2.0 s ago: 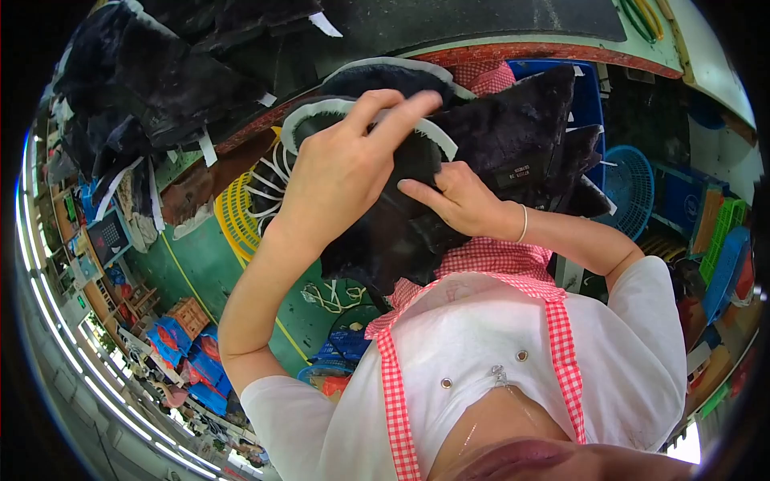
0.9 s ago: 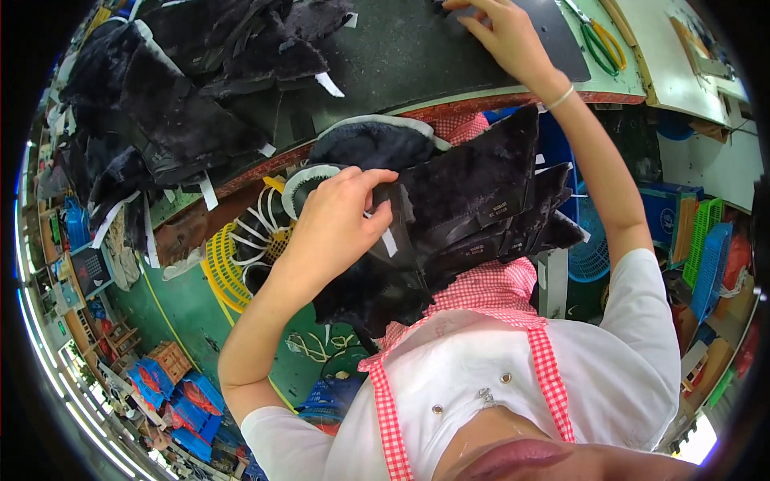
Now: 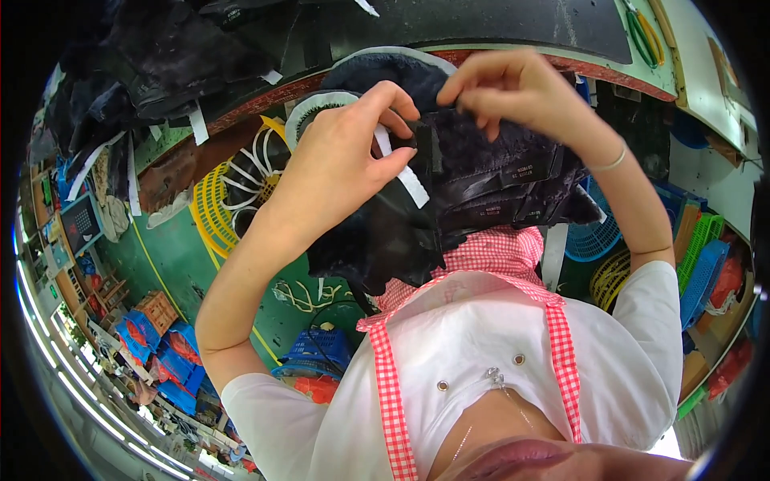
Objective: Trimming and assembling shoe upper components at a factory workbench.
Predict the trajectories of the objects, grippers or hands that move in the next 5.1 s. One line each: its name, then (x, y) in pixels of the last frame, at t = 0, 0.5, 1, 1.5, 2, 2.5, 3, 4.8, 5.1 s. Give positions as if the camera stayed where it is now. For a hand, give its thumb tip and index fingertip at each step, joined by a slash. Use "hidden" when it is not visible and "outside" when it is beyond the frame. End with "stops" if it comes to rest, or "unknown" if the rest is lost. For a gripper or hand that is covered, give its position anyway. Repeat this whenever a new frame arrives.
black fur-lined boot upper with white trim: (421, 186) (420, 189) (426, 188) (426, 188) (422, 197) (418, 199) (420, 197) (415, 203) (415, 203)
small black zipper slider: (458, 106) (430, 137) (440, 151) (470, 132) (440, 147) (427, 147) (430, 160) (446, 136) (441, 142)
left hand: (410, 151)/(408, 122) (411, 158)/(422, 126) (420, 155)/(426, 143) (416, 160)/(416, 144) (414, 155)/(413, 139) (415, 153)/(409, 148) (407, 166)/(405, 152) (414, 149)/(410, 145) (415, 155)/(413, 146)
right hand: (466, 102)/(447, 101) (438, 145)/(428, 145) (453, 147)/(435, 151) (473, 146)/(457, 117) (453, 152)/(436, 138) (444, 151)/(429, 139) (444, 157)/(430, 148) (457, 138)/(436, 122) (456, 147)/(441, 126)

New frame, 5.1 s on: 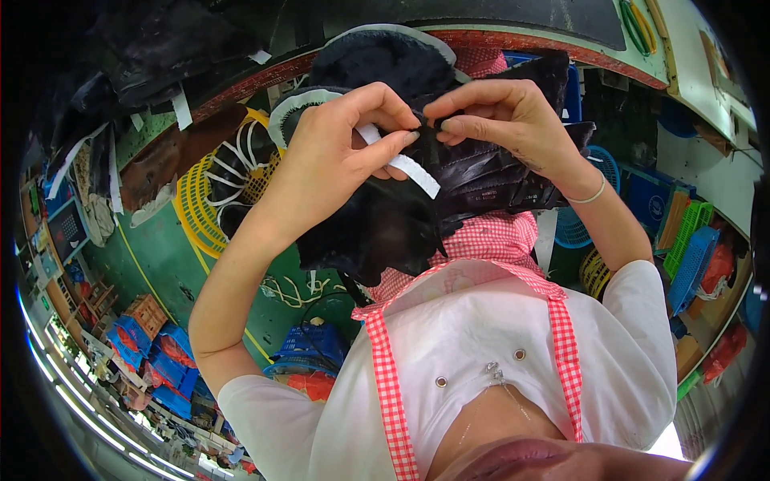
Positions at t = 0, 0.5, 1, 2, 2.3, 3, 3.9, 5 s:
black fur-lined boot upper with white trim: (411, 186) (406, 191) (409, 191) (394, 198) (397, 191) (399, 193) (400, 200) (411, 193)
small black zipper slider: (438, 123) (428, 103) (426, 131) (386, 153) (394, 145) (416, 151) hidden hidden
left hand: (412, 136)/(409, 127) (408, 128)/(406, 126) (409, 133)/(410, 126) (380, 159)/(381, 154) (389, 141)/(390, 137) (395, 156)/(397, 137) (411, 140)/(411, 137) (418, 179)/(423, 166)
right hand: (454, 128)/(437, 107) (439, 119)/(424, 80) (442, 144)/(436, 114) (425, 152)/(425, 121) (462, 119)/(442, 109) (445, 160)/(447, 143) (439, 170)/(441, 160) (452, 182)/(472, 163)

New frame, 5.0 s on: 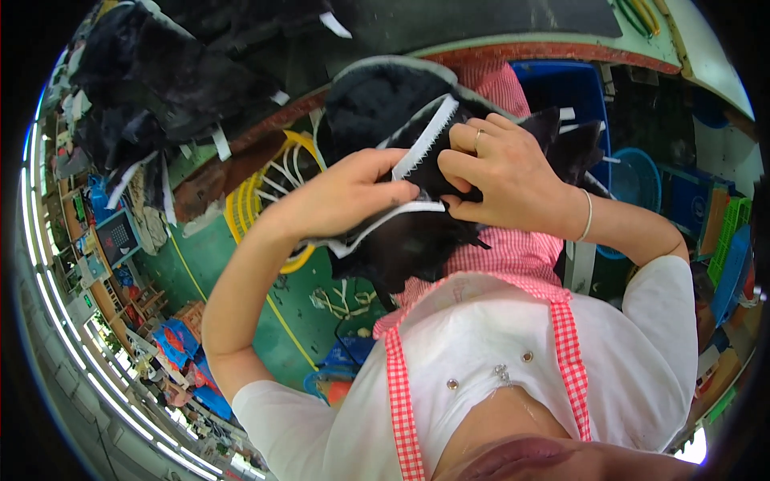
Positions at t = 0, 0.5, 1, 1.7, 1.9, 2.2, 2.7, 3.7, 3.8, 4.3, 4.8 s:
black fur-lined boot upper with white trim: (415, 204) (364, 47) (388, 42) (380, 97) (393, 84) (408, 214) (409, 201) (422, 180) (423, 179) (427, 163) (354, 212)
scissors with green and yellow handles: (636, 14) (636, 14) (636, 14) (636, 14) (636, 14) outside (561, 2) (470, 95) (484, 95) (476, 84) (482, 37)
small black zipper slider: hidden hidden hidden (423, 29) (438, 33) hidden hidden hidden hidden hidden (390, 244)
left hand: (417, 192)/(427, 181) (380, 77)/(377, 49) (439, 121)/(435, 99) (335, 152)/(366, 103) (393, 165)/(356, 102) (329, 202)/(370, 154) (369, 158)/(374, 140) (399, 134)/(385, 129) (402, 125)/(384, 121) (423, 87)/(420, 69) (405, 127)/(393, 130)
right hand: (455, 193)/(466, 175) (417, 90)/(420, 65) outside (428, 49)/(460, 30) (452, 49)/(483, 42) (630, 19)/(635, 5) (543, 25)/(540, 20) (457, 136)/(472, 102) (456, 130)/(475, 100) (445, 110)/(470, 70) (505, 75)/(490, 92)

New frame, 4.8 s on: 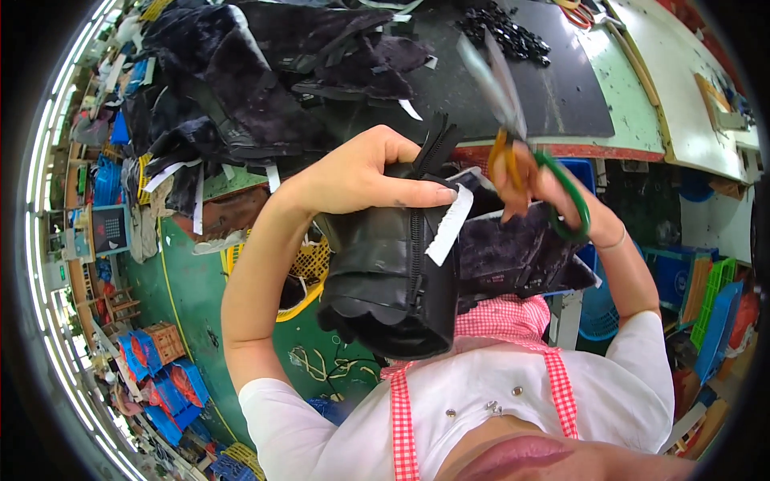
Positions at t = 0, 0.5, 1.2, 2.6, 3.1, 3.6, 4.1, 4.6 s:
black fur-lined boot upper with white trim: (391, 265) (381, 257) (380, 179) hidden hidden hidden hidden hidden
black fur-lined boot upper with white trim: (487, 259) (487, 259) (487, 259) (447, 242) (410, 256) (438, 249) (464, 243) (461, 234)
scissors with green and yellow handles: (520, 144) (504, 184) (615, 87) (607, 100) stops
small black zipper slider: (417, 295) (397, 267) hidden hidden hidden hidden hidden hidden
left hand: (448, 201)/(431, 203) (449, 179)/(445, 182) (362, 230)/(331, 215) (359, 253)/(339, 216) (344, 245)/(357, 214) (421, 229)/(430, 218) (436, 241)/(451, 215) (441, 230)/(448, 206)
right hand: (524, 170)/(508, 182) (502, 224)/(519, 200) (616, 94)/(621, 84) (526, 207)/(524, 189) (440, 274)/(432, 207) (427, 242)/(417, 235) (477, 172)/(478, 173) (499, 55)/(494, 48)

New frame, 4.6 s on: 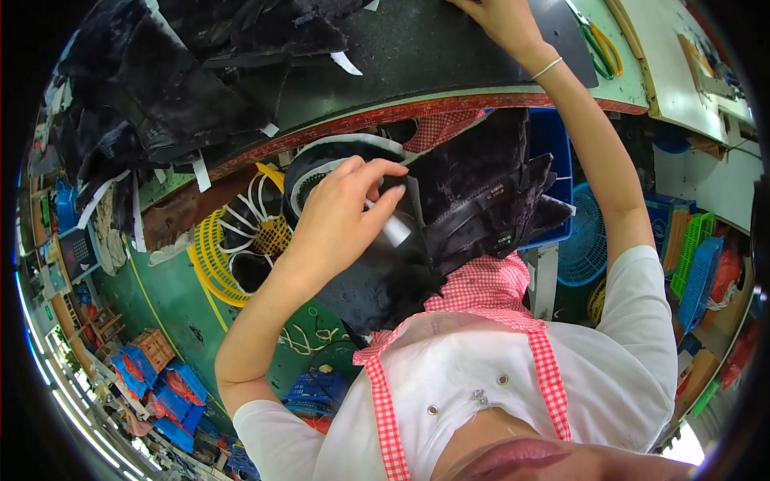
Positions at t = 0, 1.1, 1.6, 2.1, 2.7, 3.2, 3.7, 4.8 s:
black fur-lined boot upper with white trim: (421, 222) (385, 240) (401, 247) (406, 246) (401, 248) (425, 242) (436, 221) (418, 239)
small black zipper slider: hidden (432, 198) (434, 212) (422, 205) (425, 194) (424, 214) hidden hidden
left hand: (398, 204)/(405, 173) (395, 200)/(398, 189) (401, 214)/(408, 191) (404, 217)/(417, 186) (411, 215)/(408, 205) (413, 214)/(410, 207) (400, 214)/(395, 212) (396, 201)/(401, 190)
right hand: outside (439, 199)/(428, 185) (442, 217)/(434, 203) (430, 218)/(427, 209) (433, 205)/(430, 181) (427, 237)/(437, 204) (507, 147)/(517, 143) (439, 197)/(442, 186)

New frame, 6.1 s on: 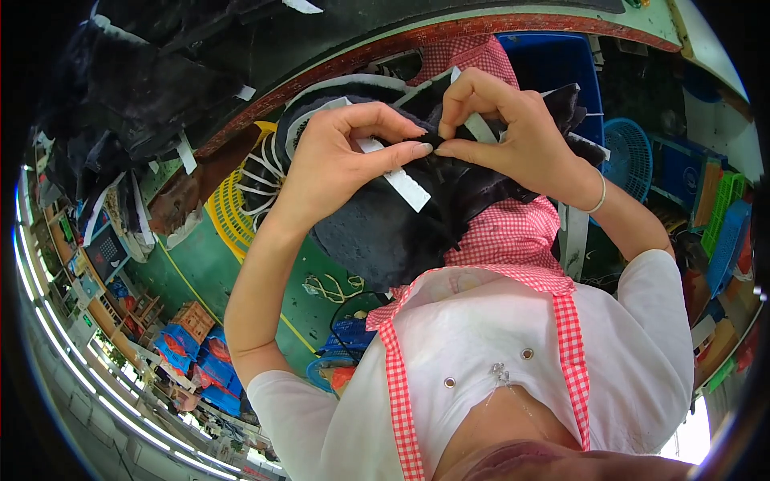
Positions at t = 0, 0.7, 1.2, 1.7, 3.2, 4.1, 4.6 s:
black fur-lined boot upper with white trim: (415, 186) (416, 187) (414, 82) (318, 42) (357, 102) (347, 146) (405, 188)
scissors with green and yellow handles: (635, 4) (635, 4) (635, 4) (635, 4) (635, 4) outside outside
left hand: (421, 152)/(419, 137) (406, 138)/(400, 130) (351, 139)/(356, 97) (322, 96)/(314, 53) (299, 146)/(337, 75) (275, 217)/(289, 145) (359, 164)/(355, 124)
right hand: (450, 150)/(454, 120) (446, 185)/(443, 177) (452, 128)/(487, 59) (377, 105)/(367, 67) outside outside outside

